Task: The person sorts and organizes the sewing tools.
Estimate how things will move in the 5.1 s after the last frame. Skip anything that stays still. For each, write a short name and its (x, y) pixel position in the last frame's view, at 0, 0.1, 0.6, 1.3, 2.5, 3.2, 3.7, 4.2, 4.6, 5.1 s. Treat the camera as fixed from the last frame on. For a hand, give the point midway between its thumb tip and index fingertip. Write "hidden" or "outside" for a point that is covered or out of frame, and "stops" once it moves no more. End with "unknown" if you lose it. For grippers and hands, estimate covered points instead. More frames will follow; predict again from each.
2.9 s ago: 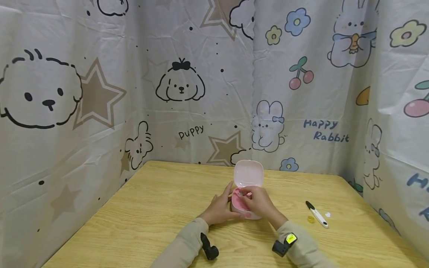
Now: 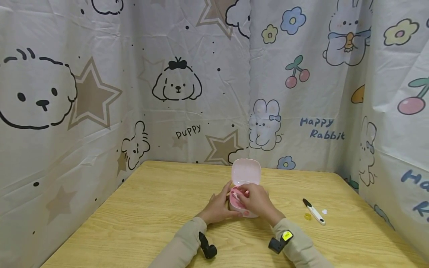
small yellow thimble: (308, 217) (308, 217) (308, 217) hidden hidden hidden (307, 213) (307, 212) (307, 211) (304, 208)
right hand: (236, 191) (236, 190) (244, 188) (267, 191) (300, 202) (302, 210) (302, 213) (302, 209) (301, 209) (298, 206)

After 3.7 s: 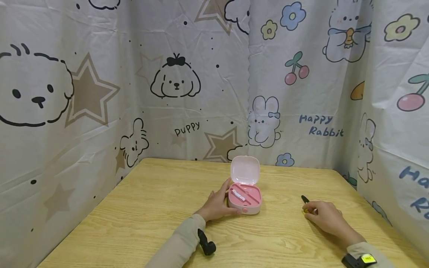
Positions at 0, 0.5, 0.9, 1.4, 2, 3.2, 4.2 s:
small yellow thimble: (306, 210) (306, 209) (305, 208) (302, 205) (295, 200) (261, 195) (246, 198)
right hand: (300, 210) (301, 206) (299, 206) (297, 203) (289, 197) (257, 193) (243, 200)

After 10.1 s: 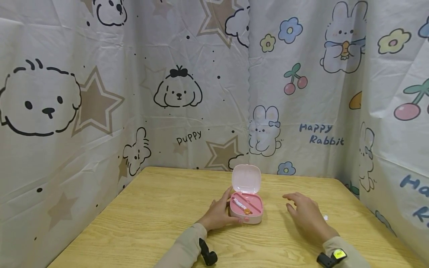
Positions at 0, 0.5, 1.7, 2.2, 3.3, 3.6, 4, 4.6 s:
white thread snips with black cap: hidden hidden (308, 209) (306, 207) (295, 202) (287, 200) (276, 198) (259, 197)
right hand: (282, 198) (295, 200) (305, 209) (303, 206) (290, 200) (283, 198) (271, 196) (254, 196)

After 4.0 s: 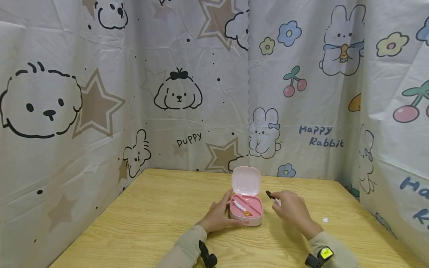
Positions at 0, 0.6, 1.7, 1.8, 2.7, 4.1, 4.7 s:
white thread snips with black cap: (276, 200) (258, 198) (244, 202) (243, 202) (241, 201) (247, 204) (247, 204)
right hand: (271, 198) (254, 197) (242, 201) (241, 201) (240, 203) (265, 193) (297, 200)

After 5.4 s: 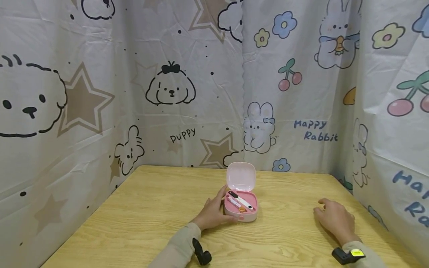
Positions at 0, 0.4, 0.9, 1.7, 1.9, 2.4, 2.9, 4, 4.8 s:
right hand: (315, 203) (316, 205) (317, 207) (316, 204) (317, 203) (316, 204) (313, 205) (315, 204) (304, 201)

